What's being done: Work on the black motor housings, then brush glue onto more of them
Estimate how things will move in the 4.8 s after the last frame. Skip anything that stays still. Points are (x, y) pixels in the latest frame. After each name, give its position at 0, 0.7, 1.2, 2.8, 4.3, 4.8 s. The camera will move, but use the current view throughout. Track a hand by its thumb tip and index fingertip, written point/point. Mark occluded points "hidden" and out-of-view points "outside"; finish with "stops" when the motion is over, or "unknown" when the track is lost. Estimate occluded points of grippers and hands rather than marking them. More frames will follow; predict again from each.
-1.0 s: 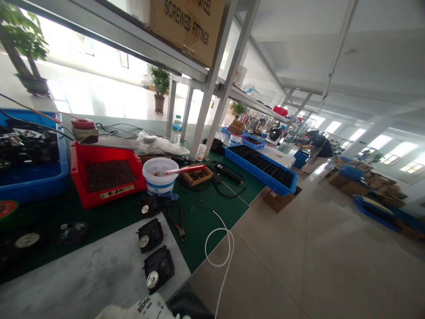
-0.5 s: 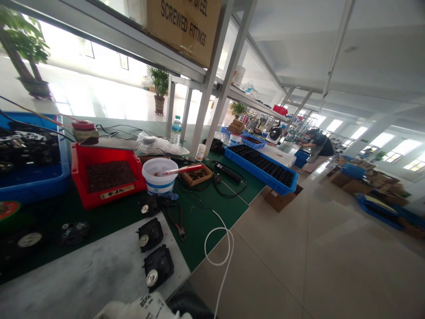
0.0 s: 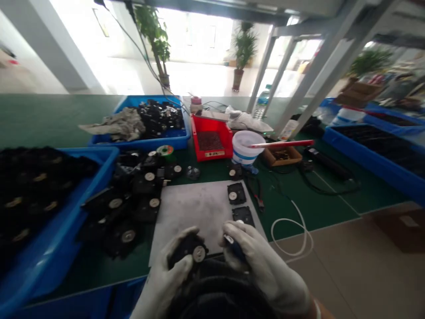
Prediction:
black motor housing: (235, 172) (235, 172) (235, 172) (235, 172) (235, 172) (241, 190)
blue handheld tool with white cable: (234, 249) (212, 245) (211, 245) (209, 246) (281, 217) (307, 221)
right hand: (222, 232)/(218, 248) (205, 233)/(201, 234) (205, 232)/(200, 233) (202, 236)/(204, 244) (261, 213)/(261, 208) (287, 215)/(284, 209)

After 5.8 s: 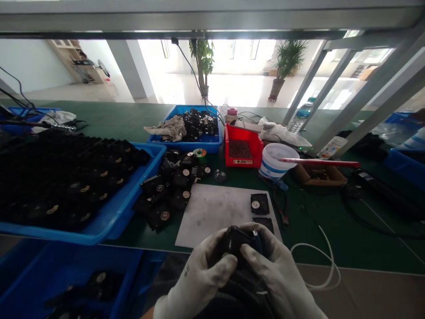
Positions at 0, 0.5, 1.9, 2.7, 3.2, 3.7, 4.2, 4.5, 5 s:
black motor housing: (236, 244) (233, 251) (232, 251) (234, 241) (237, 245) (226, 255) (226, 268) stops
blue handheld tool with white cable: (258, 243) (261, 247) (257, 260) (260, 242) (261, 246) (267, 252) (247, 269) stops
left hand: (240, 256)/(243, 234) (240, 270)/(242, 236) (230, 256)/(237, 248) (237, 243)/(234, 228) (242, 256)/(235, 226) (230, 253)/(234, 239) (230, 277)/(236, 246) (227, 276)/(234, 245) (226, 276)/(233, 245)
right hand: (240, 240)/(241, 232) (240, 243)/(242, 236) (242, 253)/(236, 246) (244, 235)/(241, 231) (245, 240)/(240, 237) (267, 240)/(260, 226) (247, 250)/(237, 234) (244, 250)/(235, 236) (245, 250)/(234, 236)

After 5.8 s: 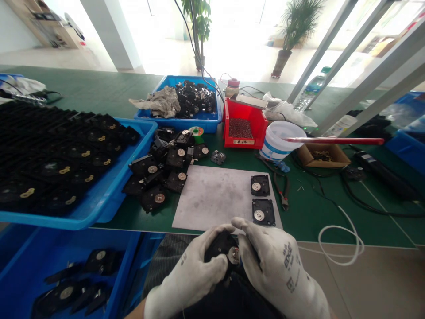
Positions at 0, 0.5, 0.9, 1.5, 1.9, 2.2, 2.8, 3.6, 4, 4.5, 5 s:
blue handheld tool with white cable: (246, 252) (246, 252) (243, 254) (242, 256) (241, 256) (241, 255) (241, 255) (253, 250) (252, 248) (252, 230) (252, 251)
left hand: (228, 259)/(232, 228) (228, 255)/(232, 226) (228, 257)/(233, 228) (230, 260)/(236, 230) (228, 261)/(238, 233) (227, 260)/(236, 231) (231, 259)/(238, 234) (223, 270)/(232, 230) (239, 270)/(239, 237) (225, 243)/(234, 222) (229, 247)/(227, 223)
right hand: (245, 235)/(234, 223) (248, 233)/(236, 219) (246, 237)/(233, 224) (245, 238)/(232, 227) (244, 237)/(231, 225) (244, 238)/(230, 227) (244, 239)/(230, 227) (234, 255)/(237, 216) (233, 260)/(230, 221) (239, 227)/(237, 214) (249, 243)/(244, 243)

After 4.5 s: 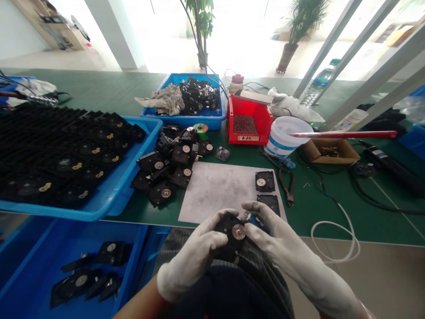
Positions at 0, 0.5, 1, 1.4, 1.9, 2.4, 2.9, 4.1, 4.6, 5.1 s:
black motor housing: (230, 237) (227, 237) (227, 239) (226, 240) (224, 240) (222, 243) (219, 245) (177, 257) (96, 278) hidden
blue handheld tool with white cable: (256, 224) (257, 245) (253, 246) (252, 246) (252, 247) (250, 248) (251, 249) (285, 231) (284, 195) (283, 173)
left hand: (230, 236)/(239, 216) (235, 240)/(231, 218) (234, 246)/(232, 222) (233, 245)/(232, 222) (230, 245)/(231, 221) (228, 244)/(229, 222) (224, 243)/(223, 221) (179, 262)/(187, 239) (102, 277)/(107, 265) unknown
right hand: (244, 221)/(242, 209) (254, 237)/(249, 237) (245, 235)/(244, 241) (245, 234)/(242, 239) (245, 235)/(241, 240) (245, 238)/(241, 242) (243, 242)/(238, 244) (266, 234)/(258, 225) unknown

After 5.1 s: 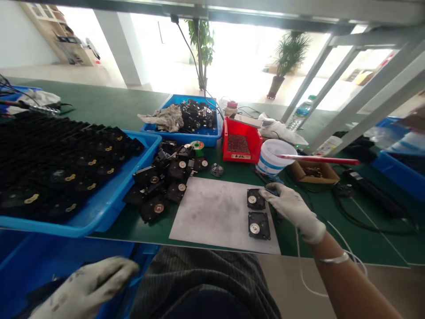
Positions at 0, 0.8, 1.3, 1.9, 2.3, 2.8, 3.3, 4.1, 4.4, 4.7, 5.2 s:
black motor housing: (256, 198) (245, 214) (243, 244) (237, 229) (238, 233) (246, 227) (227, 255) (217, 251) stops
blue handheld tool with white cable: (273, 191) (283, 212) (274, 247) (262, 236) (263, 242) (274, 233) (278, 253) (254, 248) (251, 250) stops
right hand: (259, 191)/(263, 190) (259, 213)/(260, 197) (252, 242)/(249, 230) (245, 229)/(241, 221) (251, 233)/(244, 226) (256, 225)/(252, 221) (260, 249)/(256, 245) (237, 246)/(234, 248) (237, 245)/(232, 246) (237, 245)/(231, 246) (237, 249)/(232, 249)

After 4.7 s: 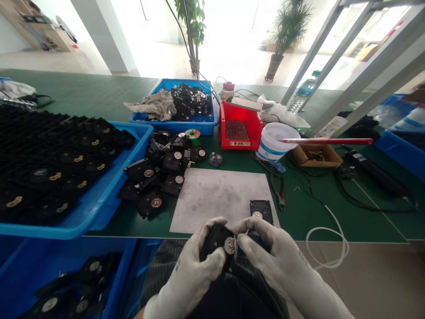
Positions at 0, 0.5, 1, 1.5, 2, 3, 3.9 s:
black motor housing: (220, 245) (219, 245) (217, 249) (216, 250) (215, 250) (217, 252) (218, 253)
blue handheld tool with white cable: (256, 240) (253, 241) (253, 244) (252, 248) (252, 249) (250, 256) (250, 257)
right hand: (241, 237)/(234, 238) (241, 240)/(235, 241) (239, 243)/(233, 244) (241, 248)/(233, 245) (238, 247)/(230, 245) (242, 235)/(257, 263) (240, 236)/(250, 259)

